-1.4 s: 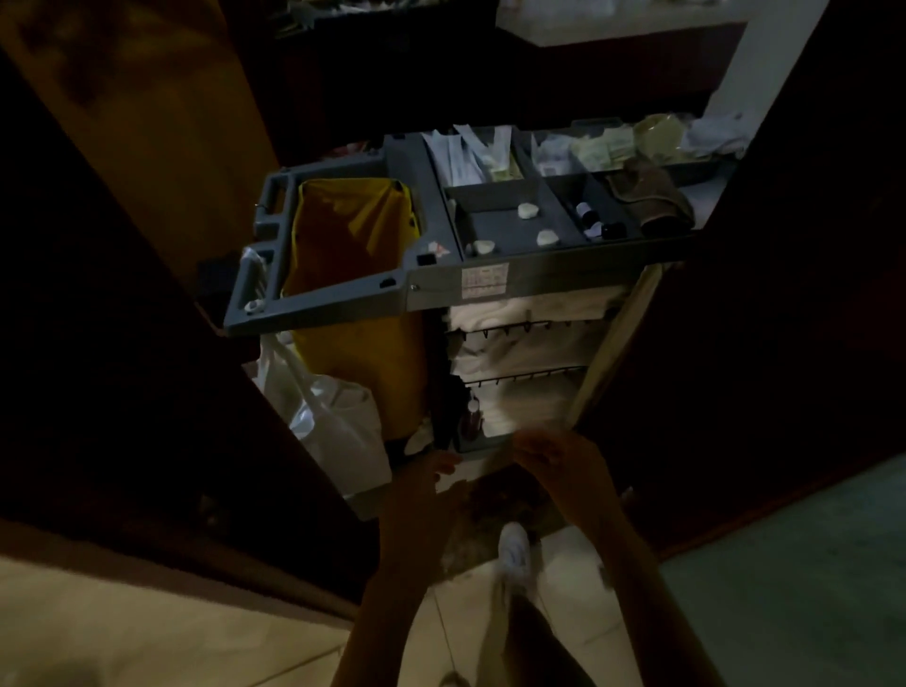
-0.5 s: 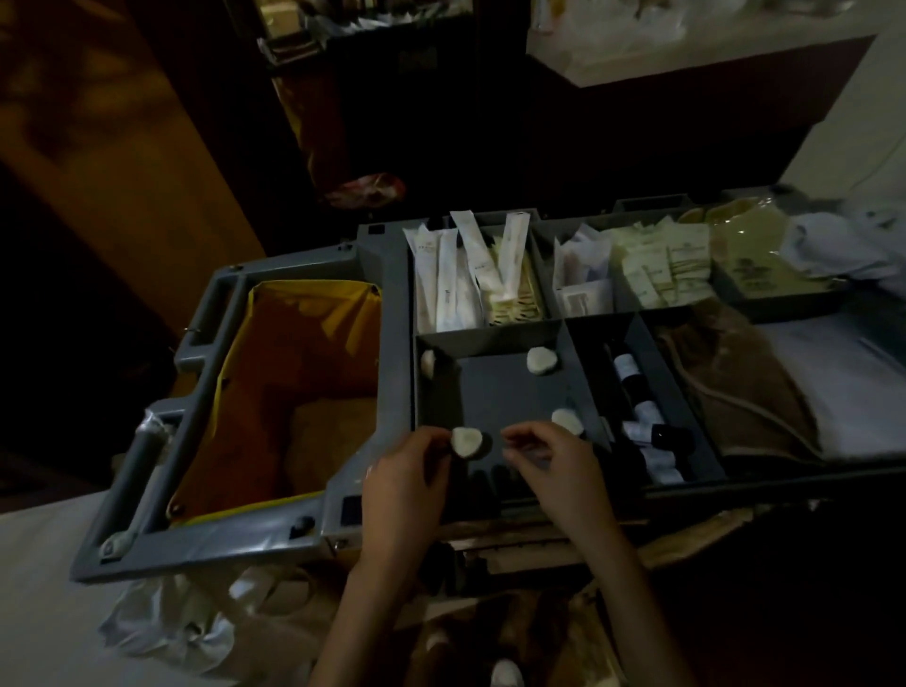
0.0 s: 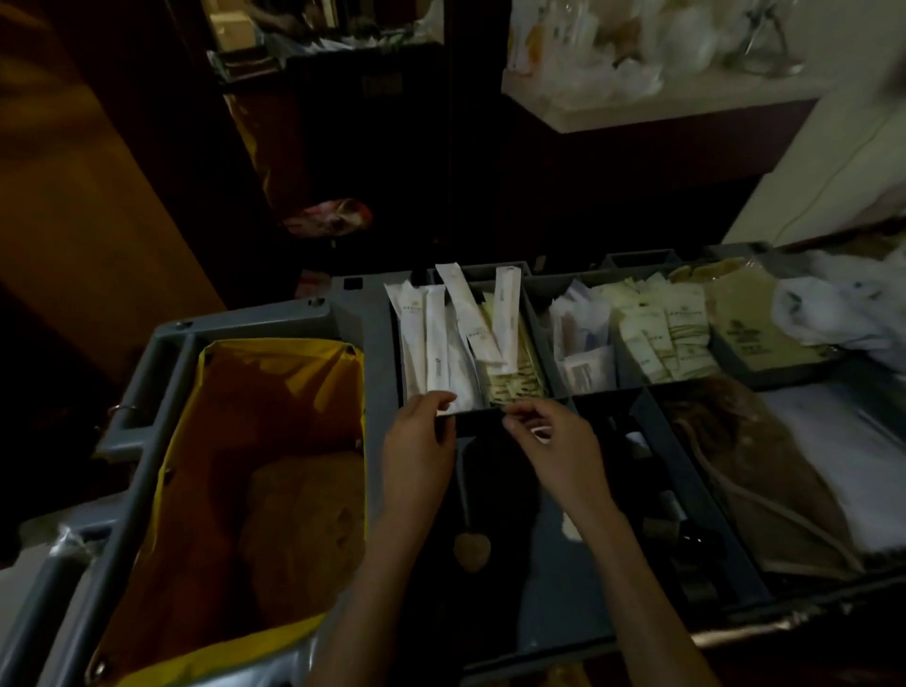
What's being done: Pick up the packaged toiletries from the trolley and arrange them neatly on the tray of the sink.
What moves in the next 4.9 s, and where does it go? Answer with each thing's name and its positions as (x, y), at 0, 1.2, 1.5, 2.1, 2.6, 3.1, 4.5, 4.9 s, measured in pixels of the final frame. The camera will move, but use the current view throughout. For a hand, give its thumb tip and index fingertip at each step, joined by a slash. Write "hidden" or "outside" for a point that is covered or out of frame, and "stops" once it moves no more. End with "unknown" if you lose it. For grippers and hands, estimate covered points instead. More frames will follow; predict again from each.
long white toiletry packet: (469, 314) (451, 332) (425, 347) (444, 379) (440, 380) (438, 376) (479, 378) (727, 567)
long white toiletry packet: (507, 317) (507, 317) (507, 317) (507, 317) (491, 327) (508, 343) (495, 386) (751, 595)
left hand: (449, 418)/(454, 395) (439, 360)/(427, 340) (433, 370)/(440, 370) (450, 380)/(451, 373) (437, 373)/(456, 378) (431, 390)/(443, 364) (483, 395)/(501, 392) (684, 608)/(714, 605)
right hand: (507, 420)/(505, 414) (468, 370)/(461, 367) (440, 393)/(433, 383) (474, 377)/(473, 384) (491, 356)/(506, 348) (517, 354)/(518, 331) (493, 422)/(503, 403) (681, 640)/(694, 599)

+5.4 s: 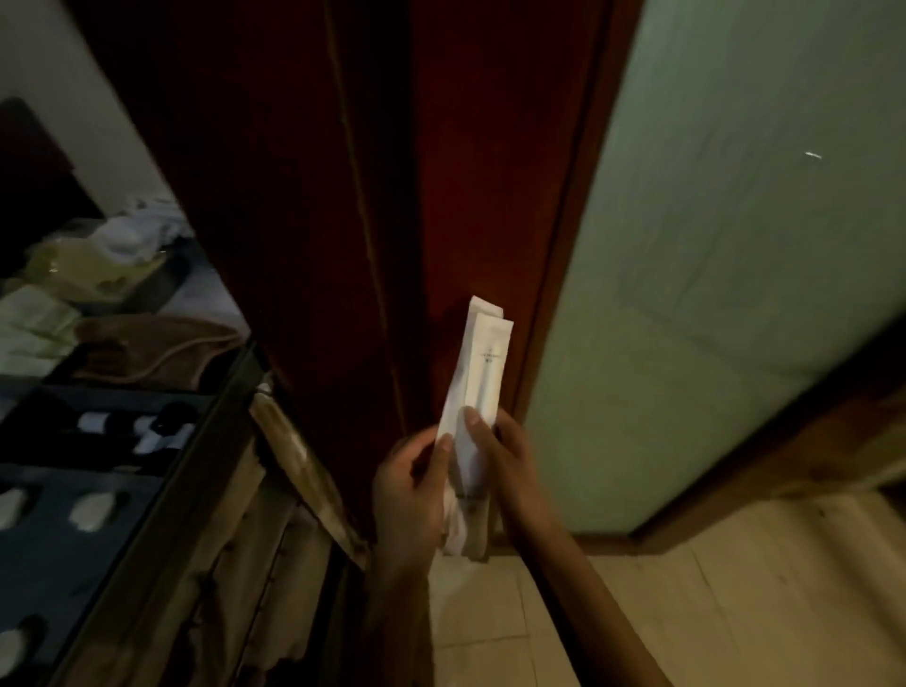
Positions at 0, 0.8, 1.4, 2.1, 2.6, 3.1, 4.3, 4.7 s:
long white toiletry packet: (457, 404) outside outside outside outside outside outside outside
long white toiletry packet: (480, 418) outside outside outside outside outside outside outside
left hand: (448, 436)/(449, 421) outside outside outside outside outside outside outside
right hand: (466, 417)/(455, 413) outside outside outside outside outside outside outside

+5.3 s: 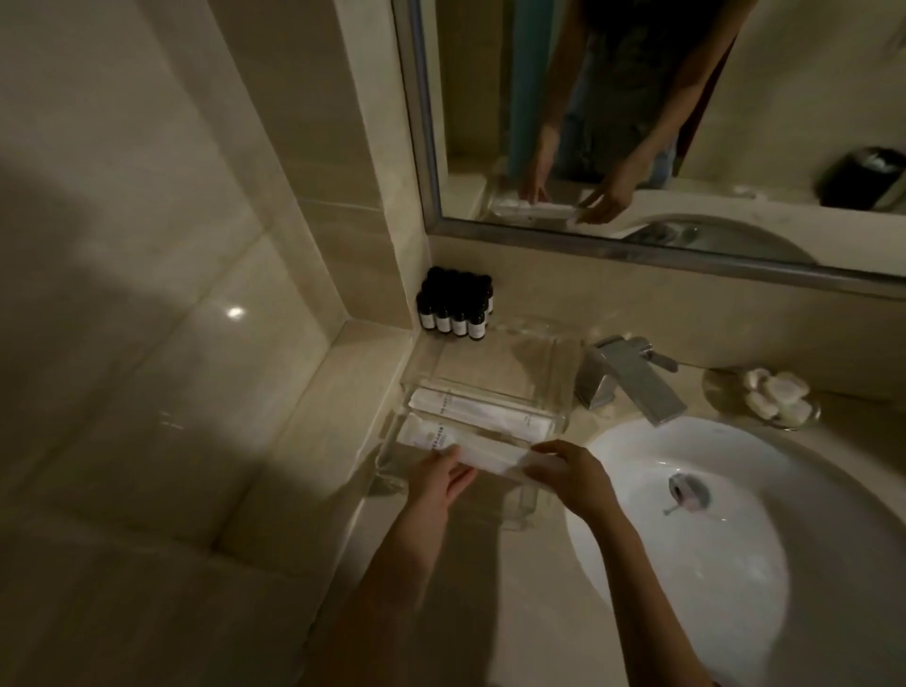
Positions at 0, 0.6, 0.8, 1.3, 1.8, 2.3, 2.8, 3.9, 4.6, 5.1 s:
long white toiletry packet: (477, 452) (472, 437) (473, 434) (472, 426) (474, 423) (475, 422) (477, 423) (475, 427) (475, 427) hidden
long white toiletry packet: (477, 449) (472, 434) (473, 432) (472, 425) (474, 421) (475, 421) (477, 422) (476, 426) (476, 426) hidden
left hand: (463, 453)/(460, 448) (458, 437)/(455, 438) (462, 434)/(457, 438) (454, 428)/(452, 435) (456, 425)/(454, 429) (441, 434)/(444, 436) (454, 425)/(456, 414) (400, 497)/(406, 496) outside unknown
right hand: (522, 464)/(528, 453) (515, 458)/(517, 445) (505, 466)/(502, 459) (506, 468)/(501, 449) (508, 461)/(503, 439) (506, 468)/(499, 449) (508, 470)/(503, 442) (463, 480)/(454, 464) outside outside

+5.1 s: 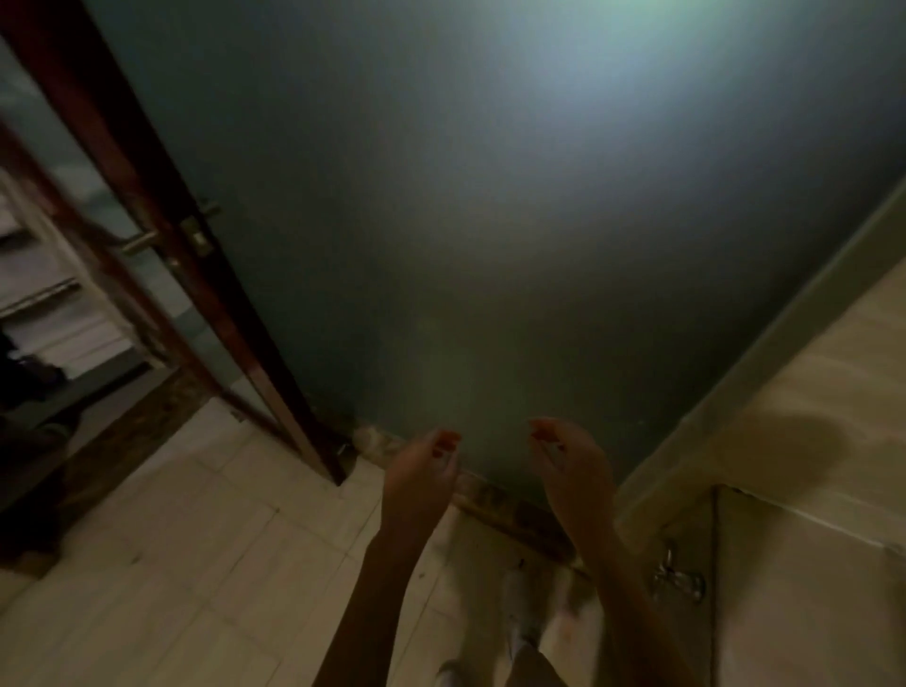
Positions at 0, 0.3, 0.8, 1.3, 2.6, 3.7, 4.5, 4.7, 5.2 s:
left hand: (457, 449)/(459, 437) (351, 448)/(353, 434) (145, 485)/(130, 458) (85, 494)/(66, 467) outside outside outside outside outside
right hand: (533, 439)/(529, 426) (415, 411)/(408, 395) (214, 417)/(203, 410) (150, 441)/(136, 431) outside outside outside outside outside

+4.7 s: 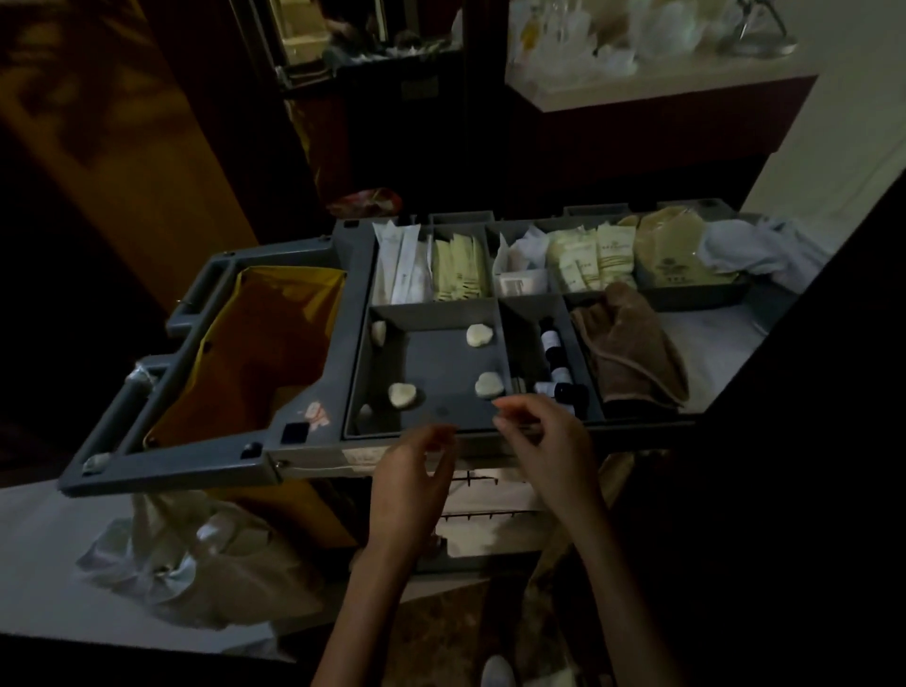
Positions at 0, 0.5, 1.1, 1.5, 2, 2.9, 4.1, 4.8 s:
pale yellow toiletry packet: (466, 266) (466, 266) (466, 266) (466, 266) (463, 264) (455, 248) (414, 268) (417, 269)
left hand: (454, 445)/(460, 426) (485, 365)/(490, 352) (437, 297)/(441, 283) (427, 272)/(431, 261) (434, 272)/(437, 256) (432, 260)/(432, 251) (407, 258)/(402, 258) (412, 262)/(417, 255)
right hand: (497, 421)/(495, 406) (517, 351)/(516, 339) (476, 294)/(475, 287) (476, 281)/(478, 262) (475, 284)/(475, 268) (459, 267)/(463, 257) (437, 262)/(458, 254) (457, 277)/(464, 266)

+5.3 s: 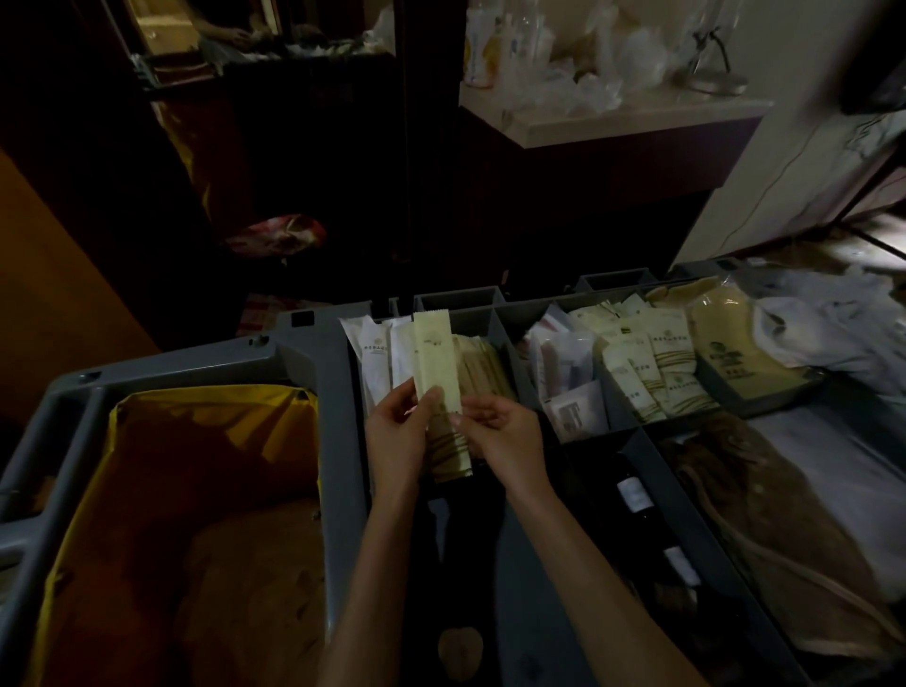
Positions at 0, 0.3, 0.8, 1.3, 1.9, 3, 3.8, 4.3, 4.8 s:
pale yellow toiletry packet: (430, 401) (442, 395) (512, 400) (851, 651) hidden hidden hidden hidden hidden
pale yellow toiletry packet: (443, 392) (446, 391) (514, 396) (837, 634) hidden hidden hidden hidden hidden
left hand: (436, 390)/(436, 376) (439, 390)/(443, 379) (505, 402)/(507, 386) (824, 642)/(838, 640) unknown
right hand: (449, 417)/(458, 402) (453, 415)/(462, 397) (519, 422)/(521, 415) (846, 678)/(832, 654) unknown

